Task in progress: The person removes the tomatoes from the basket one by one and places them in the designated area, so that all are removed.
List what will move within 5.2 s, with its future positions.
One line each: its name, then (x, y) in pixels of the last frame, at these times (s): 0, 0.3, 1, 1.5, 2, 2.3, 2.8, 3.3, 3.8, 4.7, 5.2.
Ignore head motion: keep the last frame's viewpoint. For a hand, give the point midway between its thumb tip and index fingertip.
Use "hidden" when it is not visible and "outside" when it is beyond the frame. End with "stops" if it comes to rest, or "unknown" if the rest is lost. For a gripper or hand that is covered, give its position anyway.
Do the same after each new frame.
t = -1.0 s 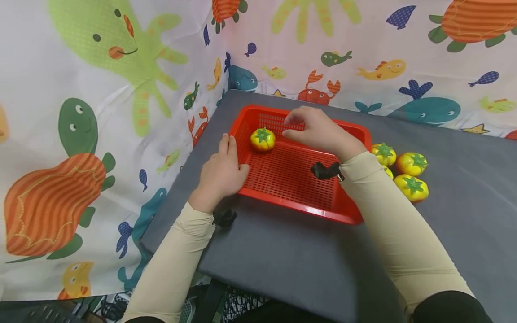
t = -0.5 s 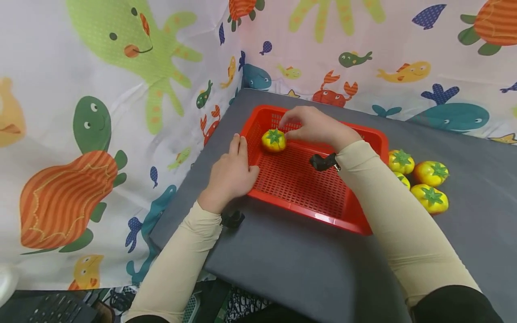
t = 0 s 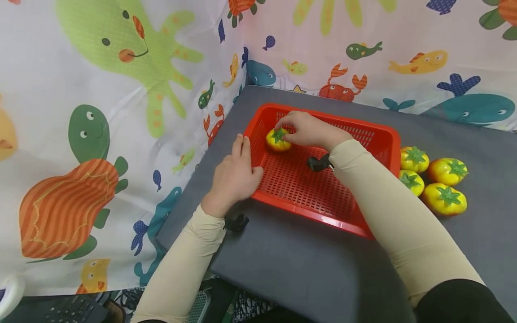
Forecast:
yellow tomato with green stem: (279, 140) (280, 139) (277, 141) (273, 138) (275, 131) (277, 129) (283, 130) (307, 136) (324, 150) (392, 157) (433, 190)
right hand: (281, 135) (280, 138) (280, 141) (276, 137) (279, 130) (281, 129) (290, 129) (314, 136) (332, 151) (400, 166) (440, 200)

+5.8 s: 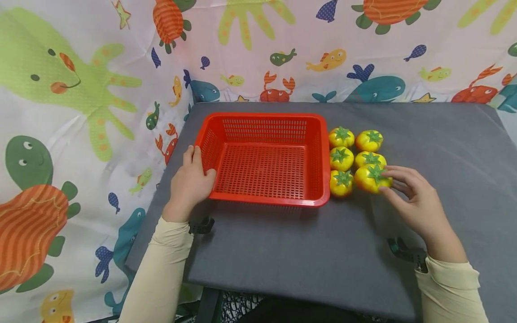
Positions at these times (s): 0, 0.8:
yellow tomato with green stem: (372, 179) (372, 190)

